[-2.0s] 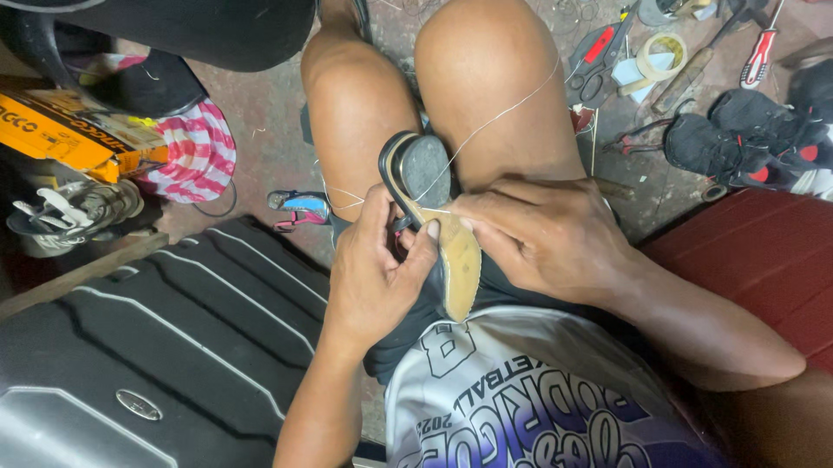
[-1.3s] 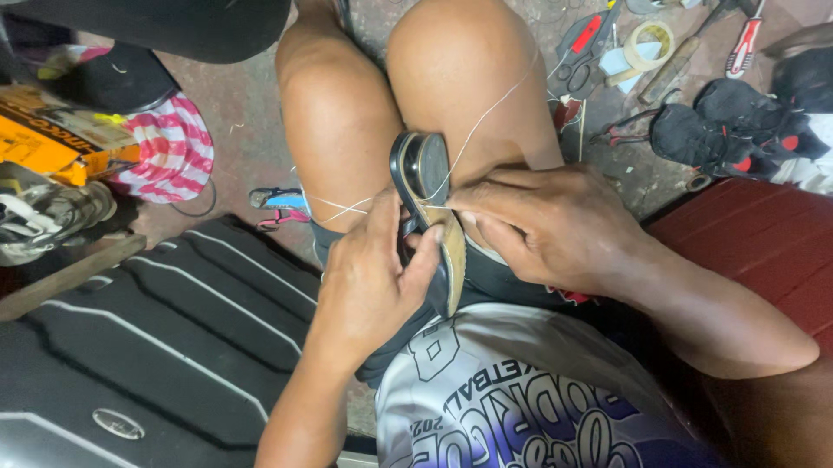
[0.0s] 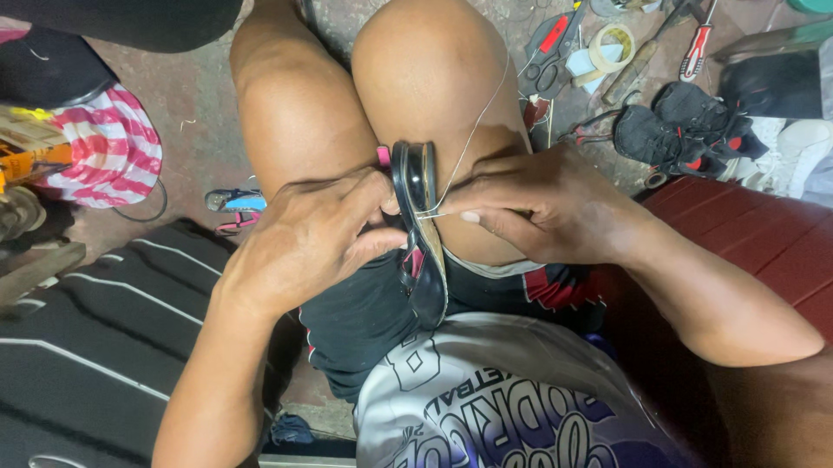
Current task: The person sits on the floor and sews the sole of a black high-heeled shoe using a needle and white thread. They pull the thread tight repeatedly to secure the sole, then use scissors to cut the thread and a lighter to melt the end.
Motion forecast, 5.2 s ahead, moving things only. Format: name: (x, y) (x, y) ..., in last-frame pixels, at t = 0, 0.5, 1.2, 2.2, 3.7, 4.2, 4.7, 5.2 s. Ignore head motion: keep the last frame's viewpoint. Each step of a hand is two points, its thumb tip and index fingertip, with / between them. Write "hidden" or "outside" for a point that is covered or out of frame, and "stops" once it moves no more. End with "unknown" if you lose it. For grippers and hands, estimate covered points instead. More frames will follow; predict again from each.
black heeled shoe with tan sole: (422, 234) (435, 227) (427, 234) (427, 234) (428, 231) (422, 234) (405, 235) (411, 193)
white thread: (471, 138) (475, 145) (401, 211) (380, 235) (408, 218) (439, 207) (445, 206) (449, 205)
sewing awl with yellow handle: (501, 213) (454, 212) (475, 200) (489, 214) (444, 211) (471, 210) (527, 183) (497, 215)
left hand: (407, 245)/(392, 196) (420, 231)/(393, 186) (363, 217)/(344, 192) (331, 227)/(353, 224) (392, 231)/(391, 220) (395, 234)/(396, 214) (418, 235)/(364, 200) (447, 242)/(442, 224)
right hand: (472, 220)/(446, 208) (474, 215)/(464, 209) (448, 210)/(466, 201) (457, 224)/(468, 216) (438, 240)/(464, 204) (430, 244)/(506, 196) (489, 202)/(554, 186) (476, 246)/(535, 212)

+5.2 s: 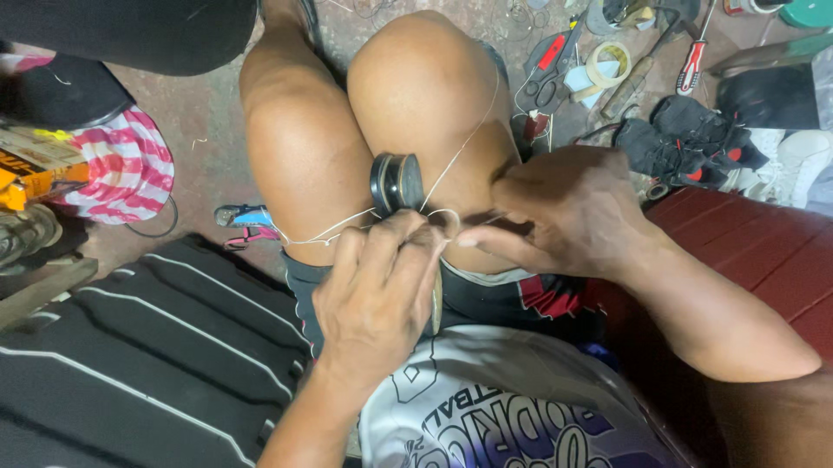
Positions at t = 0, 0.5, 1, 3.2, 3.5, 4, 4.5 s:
black heeled shoe with tan sole: (401, 202) (413, 234) (411, 207) (410, 229) (417, 226) (426, 237) (412, 229)
white thread: (437, 212) (433, 220) (343, 216) (421, 202) (423, 213) (458, 219) (369, 228)
sewing awl with yellow handle: (484, 221) (494, 210) (434, 238) hidden (482, 225) (518, 215) (454, 224)
left hand: (436, 247)/(428, 229) (388, 261)/(386, 222) (456, 258)/(405, 183) (454, 256)/(362, 194) (454, 255)/(356, 184) (374, 239)/(359, 204) (333, 236)/(304, 290)
right hand: (465, 251)/(520, 217) (463, 229)/(476, 219) (446, 223)/(449, 209) (760, 48)/(761, 39) (518, 211)/(505, 179) (503, 247)/(494, 174) (409, 248)/(408, 172)

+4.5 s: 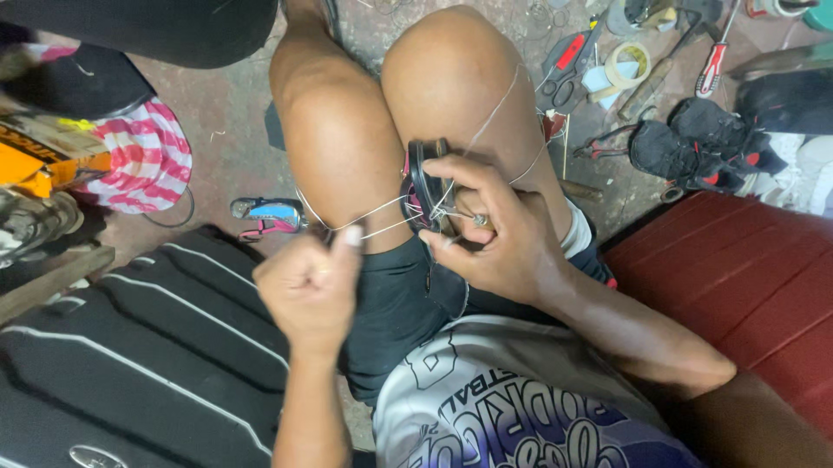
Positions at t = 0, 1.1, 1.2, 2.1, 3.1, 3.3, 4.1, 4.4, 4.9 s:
black heeled shoe with tan sole: (433, 224) (436, 237) (436, 235) (431, 238) (446, 241) (445, 253) (345, 237) (325, 215) (357, 175)
white thread: (391, 221) (459, 231) (447, 225) (446, 227) (471, 233) (470, 234) (487, 164) (446, 180) (273, 153)
sewing awl with yellow handle: (476, 220) (490, 186) (464, 194) (504, 212) (534, 175) (541, 171) hidden hidden (459, 205)
left hand: (354, 228)/(323, 280) (416, 230)/(407, 223) (409, 225)/(401, 220) (397, 235)/(386, 216) (436, 247)/(370, 249) (432, 246)/(366, 257) (283, 213)/(245, 229) (249, 177)/(214, 191) (307, 163)/(265, 169)
right hand: (429, 242)/(434, 166) (461, 258)/(476, 130) (441, 250)/(455, 151) (476, 226)/(486, 215) (512, 197)/(523, 219) (521, 167)/(516, 189) outside (603, 108)/(590, 116) (412, 230)/(422, 176)

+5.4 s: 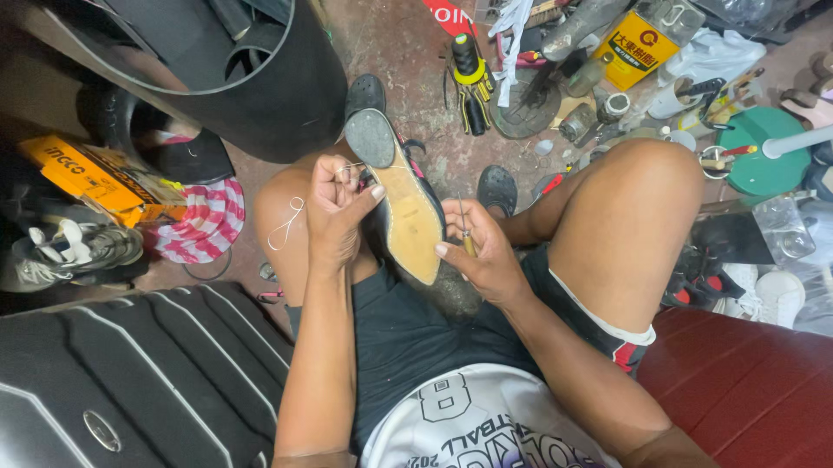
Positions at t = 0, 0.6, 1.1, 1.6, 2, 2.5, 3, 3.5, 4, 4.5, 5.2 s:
black heeled shoe with tan sole: (398, 198) (403, 198) (403, 197) (400, 194) (400, 196) (400, 195) (417, 183) (428, 207) (381, 234) (349, 294) (359, 238)
white thread: (354, 169) (352, 168) (350, 169) (350, 169) (351, 170) (352, 173) (366, 169) (374, 188) (328, 234) (413, 254) (325, 211)
sewing awl with yellow handle: (467, 237) (468, 232) (471, 232) (473, 234) (473, 237) (475, 236) (472, 234) (486, 242) (504, 251) (526, 263) (520, 183)
left hand: (382, 195)/(347, 178) (373, 185)/(345, 175) (372, 182)/(341, 178) (372, 183)/(342, 177) (369, 181)/(341, 175) (370, 185)/(342, 179) (392, 179)/(358, 185) (381, 180)/(374, 190) (366, 214)/(329, 243) (319, 236)/(268, 245) (354, 192)/(323, 210)
right hand: (435, 248)/(436, 210) (442, 244)/(439, 206) (441, 244)/(442, 207) (440, 248)/(443, 208) (440, 253)/(442, 209) (441, 253)/(445, 211) (425, 258)/(462, 181) (482, 239)/(433, 217) (448, 266)/(398, 247) (499, 266)/(484, 215) (545, 217)/(539, 218)

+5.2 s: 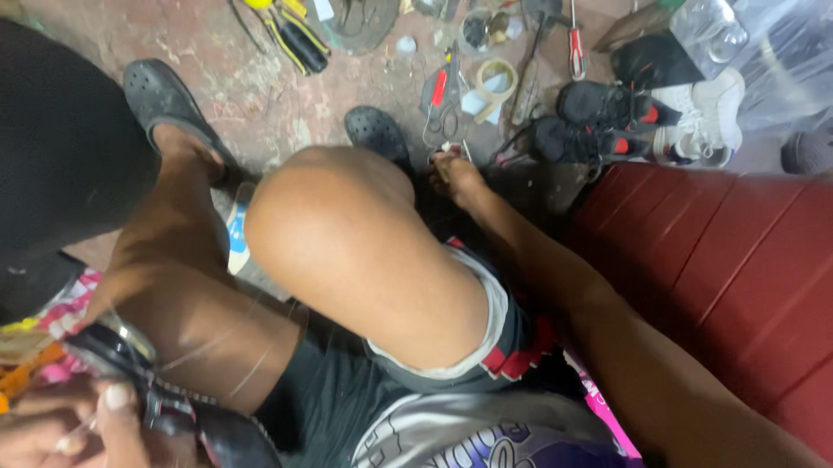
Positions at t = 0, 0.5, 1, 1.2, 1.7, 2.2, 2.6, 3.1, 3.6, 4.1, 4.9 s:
black heeled shoe with tan sole: (169, 403) (155, 415) (182, 381) (180, 378) (186, 398) (190, 416) (188, 416) (192, 414) (180, 418) (163, 442) outside
white thread: (91, 423) (122, 407) (152, 392) (150, 395) (158, 428) (169, 436) (165, 435) (167, 438) outside (144, 415) hidden
sewing awl with yellow handle: (369, 153) (376, 93) (376, 93) (376, 93) (376, 93) (376, 93) (376, 93) (376, 93) (376, 93) (376, 93) hidden
large metal scissors: (446, 107) (446, 107) (417, 82) (415, 73) (419, 72) (362, 320) (340, 364) (315, 372) (327, 337) (323, 272) (229, 253)
left hand: (121, 365)/(94, 413) (121, 367)/(110, 410) (182, 368)/(137, 414) (181, 359)/(142, 408) (188, 382)/(150, 433) (190, 392)/(149, 434) (190, 394)/(149, 441) (191, 393)/(153, 440) (204, 403)/(144, 445) (247, 407)/(74, 449) outside/(106, 419)
right hand: (434, 145)/(429, 148) (431, 121)/(441, 121) (380, 135)/(398, 124) (388, 129)/(394, 129) (443, 95)/(441, 103) (428, 347)/(388, 348) (368, 402)/(409, 390) (345, 394)/(385, 391) (378, 408)/(396, 385) (354, 340)/(345, 327) (241, 375)/(234, 305)

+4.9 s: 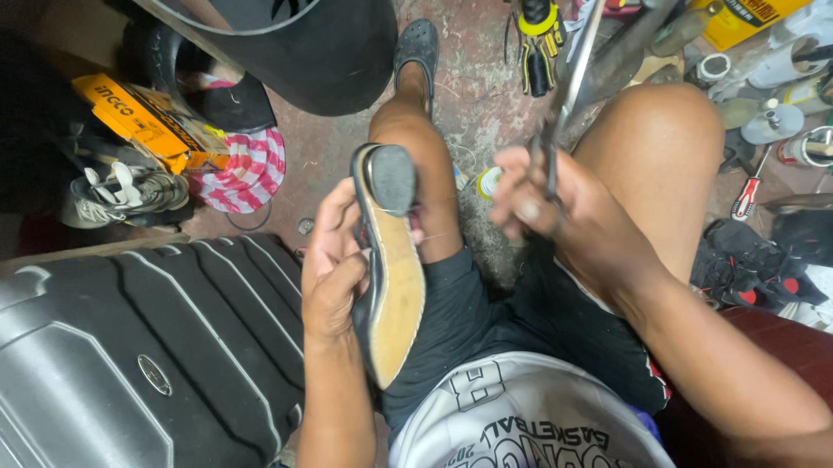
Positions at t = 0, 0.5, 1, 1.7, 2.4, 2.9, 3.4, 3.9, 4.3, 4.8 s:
black heeled shoe with tan sole: (388, 260) (455, 238) (467, 204) (437, 172) (429, 194) (403, 183) (404, 161) (417, 167) (448, 249) (419, 232)
white thread: hidden hidden hidden (474, 196) hidden hidden (450, 195) (463, 198) (432, 208) (411, 215)
large metal scissors: (560, 120) (533, 84) (580, 75) (561, 91) (532, 91) (546, 87) (560, 84) (566, 81) (527, 94) (552, 96)
left hand: (369, 265)/(363, 181) (446, 225)/(473, 157) (283, 181)/(261, 153) (455, 178)/(447, 168) (462, 208)/(422, 161) (475, 237)/(458, 218) (471, 197)/(461, 183) (472, 224)/(468, 221) (386, 192)/(385, 191) (370, 199)/(367, 201)
right hand: (518, 202)/(502, 166) (495, 154)/(485, 146) (536, 119)/(529, 117) (509, 145)/(505, 136) (489, 159)/(491, 149) (503, 143)/(500, 129) (505, 141)/(503, 122) (510, 144)/(512, 119) (496, 178)/(497, 157) (551, 163)/(526, 151)

